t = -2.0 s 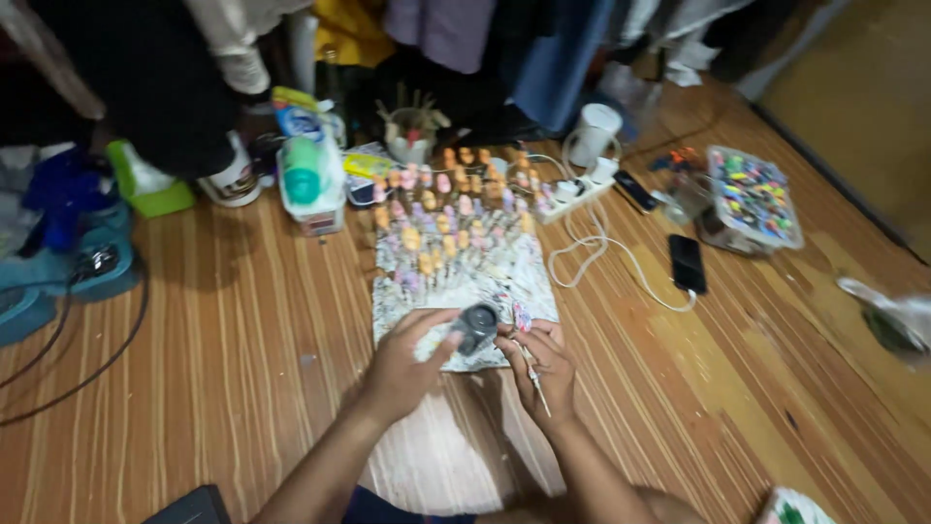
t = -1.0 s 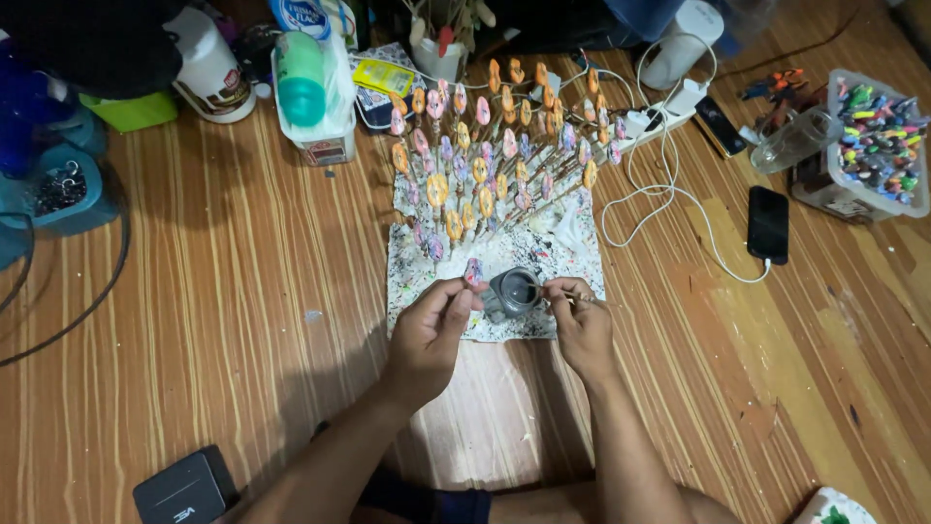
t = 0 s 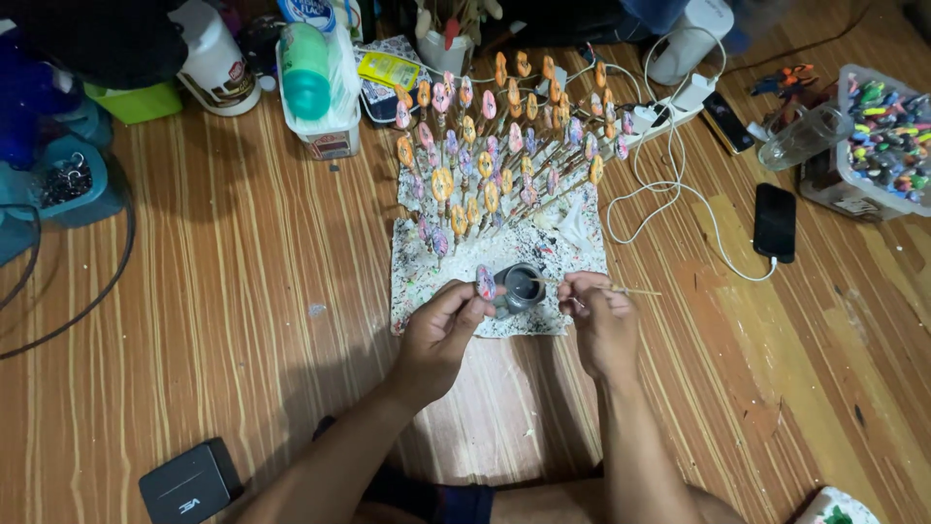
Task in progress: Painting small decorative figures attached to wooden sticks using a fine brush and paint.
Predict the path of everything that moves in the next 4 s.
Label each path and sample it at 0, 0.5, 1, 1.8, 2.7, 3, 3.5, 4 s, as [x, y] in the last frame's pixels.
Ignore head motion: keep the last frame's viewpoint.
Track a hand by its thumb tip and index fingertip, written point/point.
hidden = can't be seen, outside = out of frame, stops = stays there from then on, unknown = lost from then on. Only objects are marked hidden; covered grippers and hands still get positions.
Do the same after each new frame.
purple figure on a wooden stick: [486, 282] [502, 315] [504, 319] [500, 320] [458, 259] [459, 258] [462, 268] [486, 282]
thin wooden paintbrush: [599, 288] [617, 335] [607, 340] [603, 349] [575, 290] [567, 291] [563, 291] [608, 319]
left hand: [481, 299]/[498, 315] [502, 325]/[518, 330] [507, 329]/[521, 332] [505, 330]/[529, 318] [444, 274]/[471, 284] [451, 274]/[477, 277] [456, 277]/[475, 277] [481, 295]/[506, 299]
right hand: [582, 283]/[570, 277] [586, 320]/[562, 310] [558, 332]/[551, 315] [549, 342]/[545, 326] [549, 290]/[544, 283] [543, 290]/[539, 281] [547, 289]/[540, 279] [581, 302]/[566, 296]

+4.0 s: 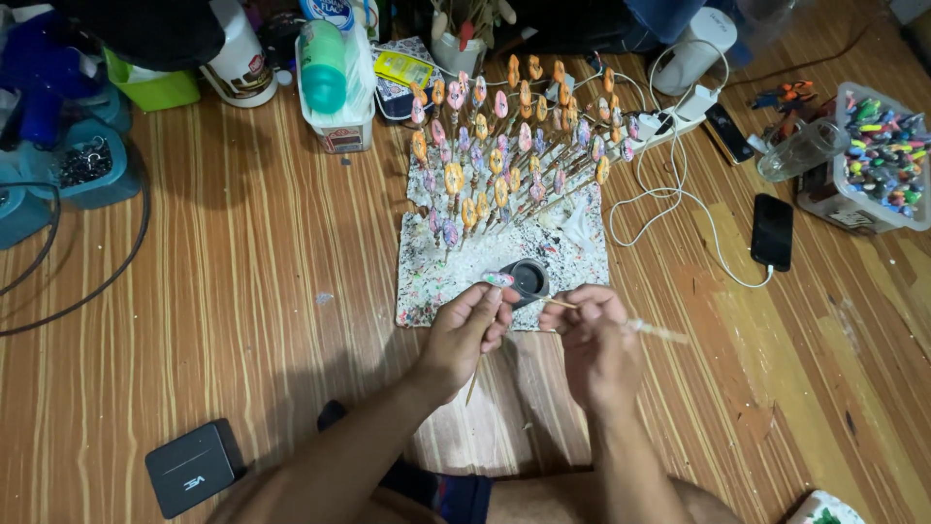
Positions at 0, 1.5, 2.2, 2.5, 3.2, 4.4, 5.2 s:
purple figure on a wooden stick: [498, 279] [512, 289] [516, 282] [515, 284] [414, 212] stops
thin wooden paintbrush: [617, 320] [600, 338] [548, 353] [555, 358] [588, 307] [587, 306] [591, 312]
left hand: [493, 292]/[516, 297] [505, 301]/[524, 310] [515, 309]/[514, 287] [508, 307]/[511, 292] [419, 233]/[419, 227] stops
right hand: [591, 303]/[576, 296] [557, 306]/[554, 298] [507, 321]/[502, 311] [516, 317]/[514, 304] [574, 275]/[558, 272] stops

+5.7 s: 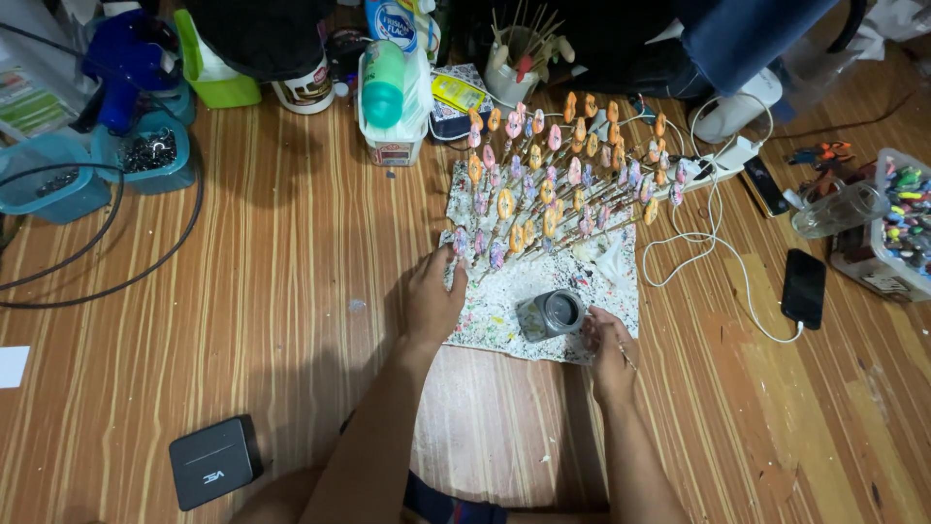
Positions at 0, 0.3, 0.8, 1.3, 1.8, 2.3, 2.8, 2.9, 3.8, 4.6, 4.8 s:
orange figure on a wooden stick: hidden hidden hidden hidden outside outside outside outside outside [637, 395] [595, 365]
thin wooden paintbrush: [621, 348] [621, 345] [626, 344] [651, 376] outside outside outside outside outside [596, 445] [576, 424]
left hand: [460, 265]/[456, 256] [456, 277]/[444, 274] [474, 309]/[466, 309] [482, 325]/[468, 330] [549, 410]/[536, 398] outside outside outside outside [534, 376]/[544, 351] [556, 381]/[563, 349]
right hand: [599, 319]/[589, 307] [595, 323]/[589, 312] [605, 328]/[595, 321] [633, 343]/[629, 340] [728, 505]/[725, 482] outside outside outside outside [574, 405]/[570, 389] [551, 389]/[548, 371]

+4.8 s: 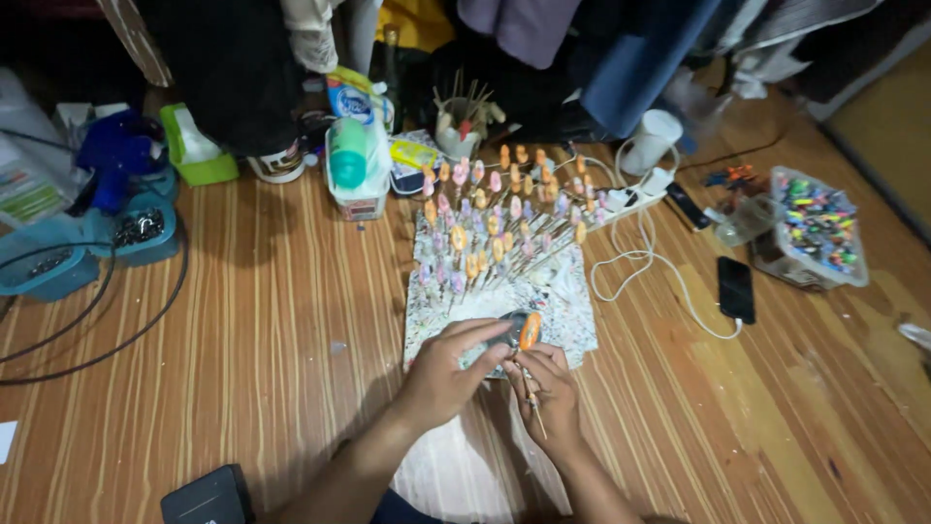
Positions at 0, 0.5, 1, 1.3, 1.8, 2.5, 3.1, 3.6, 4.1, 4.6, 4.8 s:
orange figure on a wooden stick: [529, 330] [487, 291] [493, 288] [491, 285] [492, 290] [495, 301] [506, 325] [510, 329] [508, 328] [486, 295] [486, 295]
thin wooden paintbrush: [532, 397] [578, 328] [563, 324] [561, 323] [557, 322] [609, 318] [598, 360] [594, 362] [597, 365] [632, 330] [595, 324]
left hand: [502, 352]/[509, 329] [483, 318]/[495, 318] [482, 321]/[497, 317] [484, 324]/[499, 313] [485, 327]/[497, 309] [489, 328]/[508, 328] [507, 346]/[520, 351] [511, 348]/[522, 357] [509, 347]/[525, 348] [473, 322]/[493, 336] [473, 321]/[493, 331]
right hand: [508, 371]/[504, 355] [562, 318]/[545, 319] [550, 322]/[542, 321] [542, 321]/[536, 318] [539, 322]/[533, 319] [590, 313]/[578, 315] [558, 352]/[555, 340] [549, 354]/[545, 339] [546, 358]/[543, 346] [605, 319]/[597, 308] [571, 317]/[567, 313]

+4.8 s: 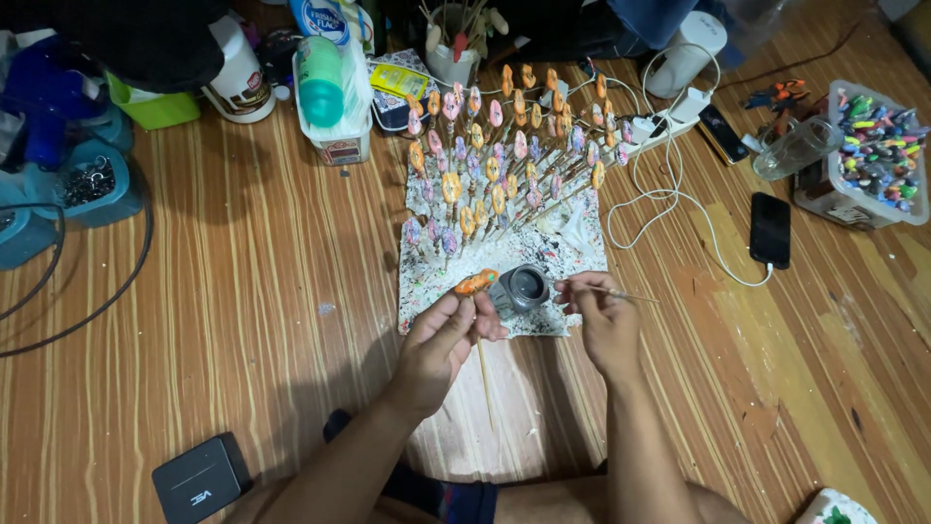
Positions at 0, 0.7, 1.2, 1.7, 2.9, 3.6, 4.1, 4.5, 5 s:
orange figure on a wooden stick: [476, 282] [476, 279] [469, 281] [477, 291] [492, 300] [480, 298] [502, 313] [512, 307] [437, 254]
thin wooden paintbrush: [608, 293] [568, 291] [563, 291] [621, 303] [583, 345] [580, 341] [530, 360] [531, 360] [580, 314]
left hand: [463, 302]/[488, 312] [468, 297]/[484, 294] [468, 298]/[487, 298] [480, 306]/[503, 310] [496, 317]/[517, 320] [496, 309]/[495, 296] [508, 326]/[511, 310] [504, 321]/[506, 304] [446, 273]/[447, 267]
right hand: [580, 284]/[576, 280] [544, 291]/[539, 284] [539, 292]/[537, 284] [599, 289]/[585, 287] [532, 329]/[530, 315] [549, 300]/[542, 286] [498, 325]/[497, 308] [508, 321]/[501, 315] [550, 312]/[571, 279]

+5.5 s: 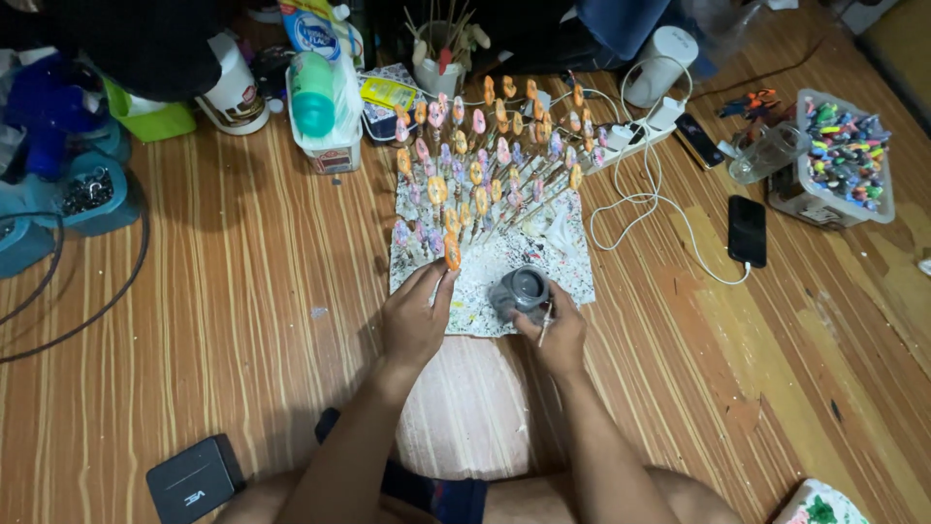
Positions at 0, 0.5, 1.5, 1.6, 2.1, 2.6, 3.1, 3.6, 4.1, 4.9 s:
orange figure on a wooden stick: [452, 250] [519, 238] [480, 215] [477, 216] [470, 225] stops
small jar of gray paint: [519, 293] [549, 291] [538, 285] [537, 285] [533, 287] [539, 285] [528, 289] [528, 292] [519, 292] [504, 287]
square paint-speckled foam board holding figures: [489, 252] [489, 252] [489, 252] [489, 252] [489, 252] [486, 251] [481, 250] [471, 249] stops
left hand: [452, 273]/[455, 263] [469, 267]/[471, 254] [468, 256]/[467, 244] [467, 255]/[467, 244] [469, 265]/[463, 249] [476, 311]/[455, 279] [460, 302]/[444, 272] [440, 301]/[424, 270] [419, 295]/[411, 282] [436, 300]/[418, 278]
right hand: [506, 316]/[541, 281] [522, 314]/[559, 281] [523, 315]/[557, 280] [524, 315]/[557, 280] [526, 315]/[560, 279] [519, 314]/[554, 277] [508, 319]/[541, 277] [506, 320]/[537, 278] [505, 322]/[534, 280] [487, 324]/[518, 281]

